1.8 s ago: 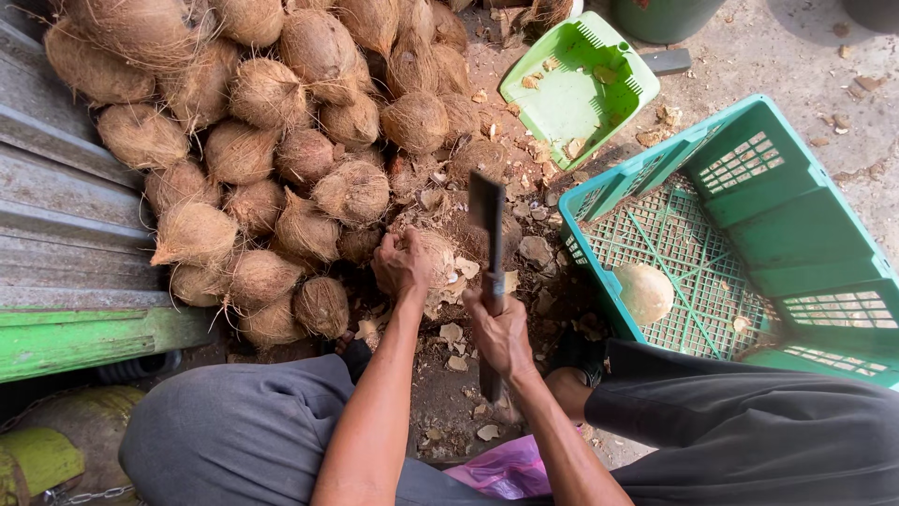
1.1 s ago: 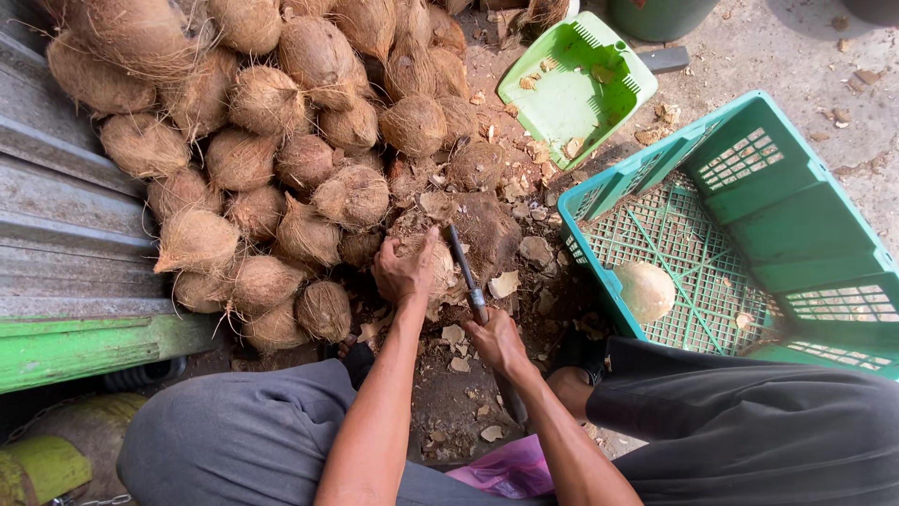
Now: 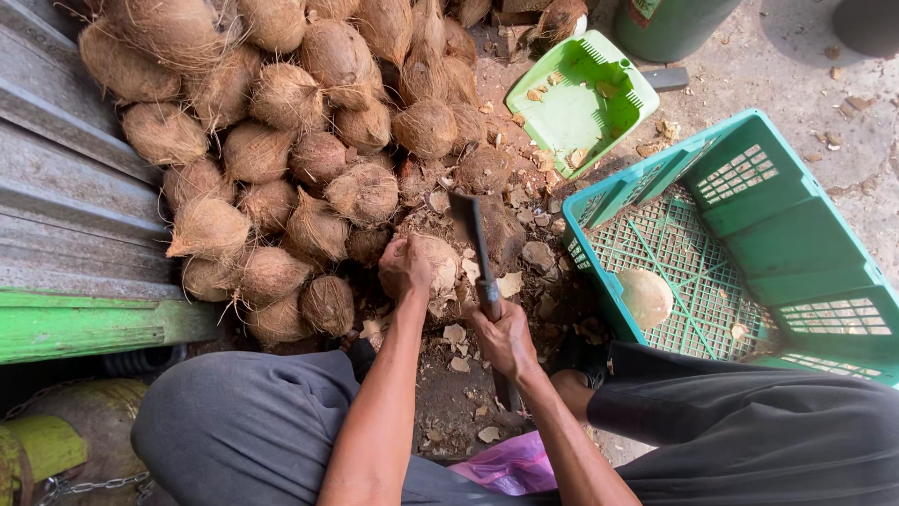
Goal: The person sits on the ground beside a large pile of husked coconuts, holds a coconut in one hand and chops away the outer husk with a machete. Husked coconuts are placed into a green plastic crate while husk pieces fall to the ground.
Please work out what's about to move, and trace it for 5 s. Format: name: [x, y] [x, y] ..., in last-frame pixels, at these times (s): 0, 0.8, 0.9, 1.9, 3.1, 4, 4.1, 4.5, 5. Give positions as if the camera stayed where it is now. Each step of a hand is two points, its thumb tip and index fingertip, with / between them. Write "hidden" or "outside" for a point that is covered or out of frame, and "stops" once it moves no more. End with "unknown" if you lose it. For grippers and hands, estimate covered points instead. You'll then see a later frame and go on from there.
machete with long dark handle: [487, 287] [479, 290] [478, 287] [476, 290] [493, 284] [493, 296] [508, 283] [487, 285] [503, 279]
right hand: [470, 309]/[481, 329] [470, 304]/[482, 325] [470, 308]/[482, 328] [461, 308]/[483, 327] [474, 303]/[485, 325] [481, 315]/[493, 329] [493, 299]/[504, 319] [470, 307]/[484, 324] [483, 300]/[491, 323]

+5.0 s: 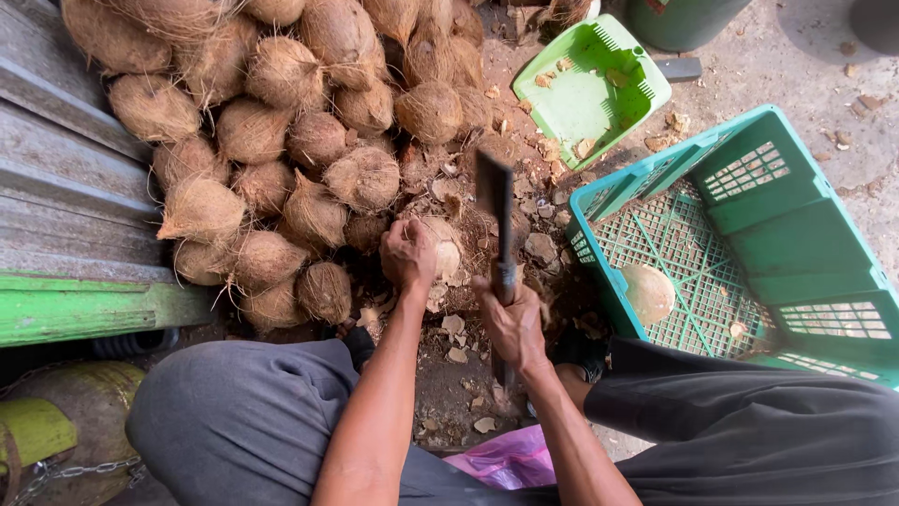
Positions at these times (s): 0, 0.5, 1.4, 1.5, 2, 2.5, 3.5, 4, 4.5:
machete with long dark handle: [504, 273] [508, 277] [481, 280] [485, 280] [489, 278] [482, 285] [503, 280] [475, 286] [510, 274]
left hand: [412, 228]/[413, 234] [415, 220]/[416, 236] [421, 228]/[413, 233] [421, 229]/[415, 233] [438, 228]/[410, 231] [424, 221]/[416, 228] [425, 228]/[412, 232] [435, 229]/[411, 231] [434, 220]/[427, 227]
right hand: [482, 293]/[489, 318] [482, 282]/[494, 312] [467, 296]/[478, 318] [473, 289]/[485, 313] [471, 303]/[479, 320] [465, 299]/[483, 321] [483, 285]/[492, 311] [463, 302]/[480, 320] [482, 280]/[492, 308]

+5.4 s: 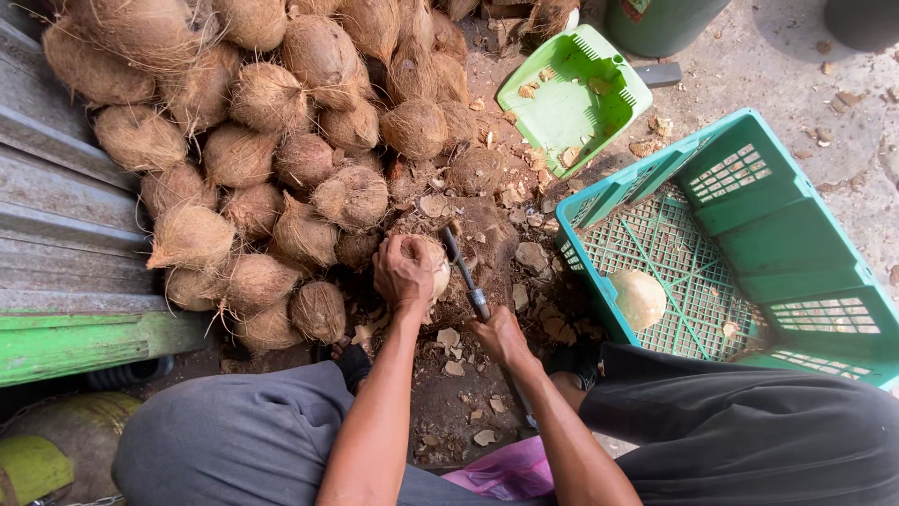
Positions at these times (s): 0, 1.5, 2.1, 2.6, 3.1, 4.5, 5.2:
machete with long dark handle: [476, 297] [468, 301] [472, 293] [482, 284] [480, 295] [469, 296] [492, 286]
left hand: [413, 238]/[413, 245] [418, 237]/[393, 236] [424, 240]/[398, 241] [441, 248]/[399, 247] [413, 228]/[405, 244] [413, 239]/[415, 249] [409, 238]/[409, 246]
right hand: [458, 318]/[471, 335] [448, 326]/[460, 335] [467, 304]/[479, 325] [467, 304]/[482, 305] [461, 307]/[482, 329] [461, 303]/[477, 322] [479, 307]/[492, 325]

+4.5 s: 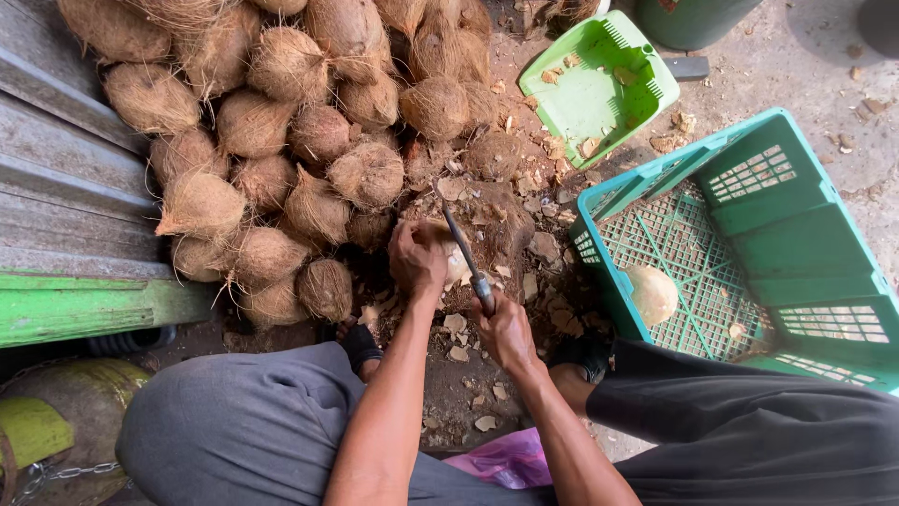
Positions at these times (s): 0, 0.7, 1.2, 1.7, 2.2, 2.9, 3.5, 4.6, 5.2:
machete with long dark handle: [480, 285] [504, 276] [500, 274] [520, 271] [484, 290] [493, 285] [493, 278] [503, 277] [486, 284]
left hand: [425, 223]/[425, 233] [421, 222]/[420, 231] [422, 221]/[409, 221] [429, 217]/[427, 230] [426, 217]/[416, 221] [425, 223]/[422, 237] [442, 228]/[428, 225] [431, 222]/[419, 227] [429, 219]/[419, 225]
right hand: [472, 291]/[487, 312] [489, 297]/[501, 316] [485, 287]/[500, 307] [495, 286]/[499, 307] [470, 304]/[484, 324] [485, 291]/[492, 309] [479, 299]/[487, 313] [491, 294]/[497, 313] [492, 306]/[492, 314]

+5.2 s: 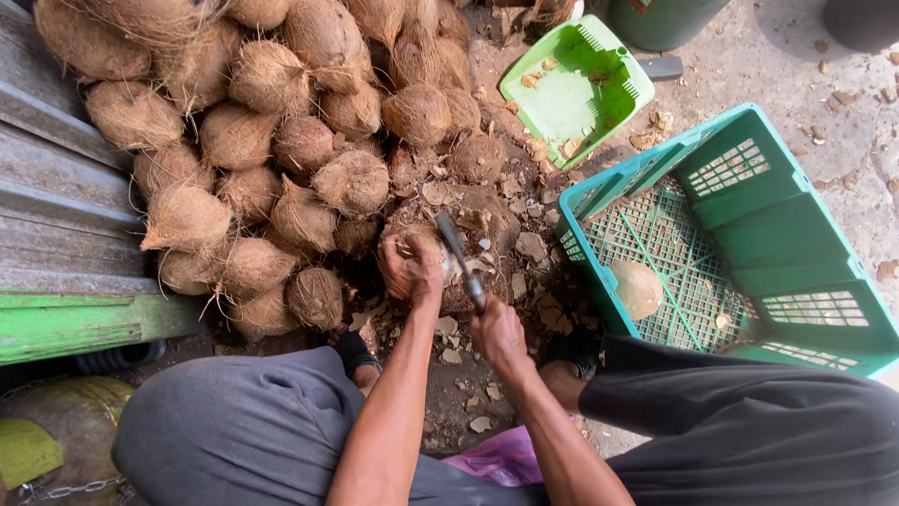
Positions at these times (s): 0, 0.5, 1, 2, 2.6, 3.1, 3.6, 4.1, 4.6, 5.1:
machete with long dark handle: [473, 287] [486, 284] [493, 283] [493, 272] [477, 285] [473, 285] [474, 284] [489, 275] [478, 281] [489, 278]
right hand: [480, 308]/[480, 316] [472, 294]/[487, 316] [471, 291]/[489, 314] [476, 295]/[479, 311] [470, 300]/[467, 311] [459, 297]/[476, 316] [465, 292]/[481, 311] stops

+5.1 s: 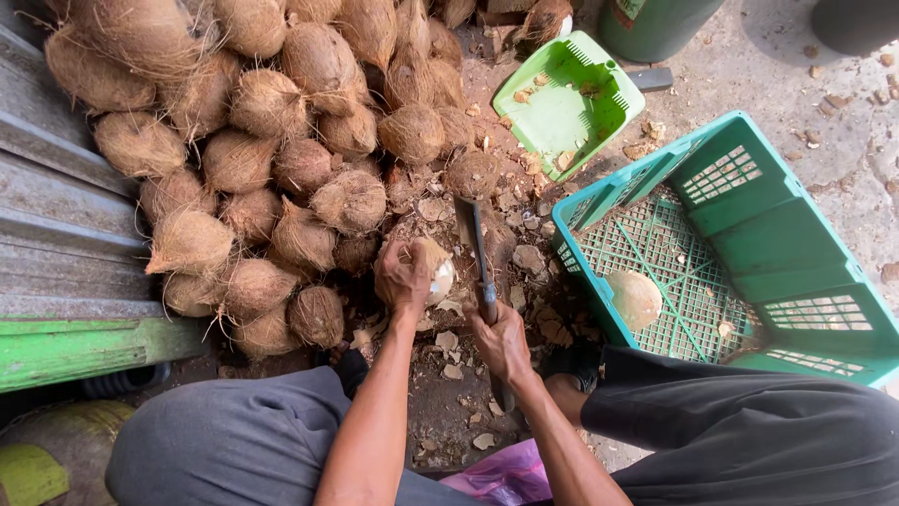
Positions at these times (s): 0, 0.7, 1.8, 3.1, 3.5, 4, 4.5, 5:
left hand: [416, 245]/[410, 259] [416, 240]/[410, 252] [414, 250]/[413, 252] [416, 241]/[393, 244] [405, 232]/[396, 242] [412, 232]/[412, 242] stops
right hand: [468, 307]/[481, 328] [468, 308]/[479, 328] [459, 328]/[477, 345] [457, 321]/[473, 334] [454, 316]/[475, 333] [464, 313]/[480, 333] [464, 305]/[483, 328] [474, 295]/[482, 320]

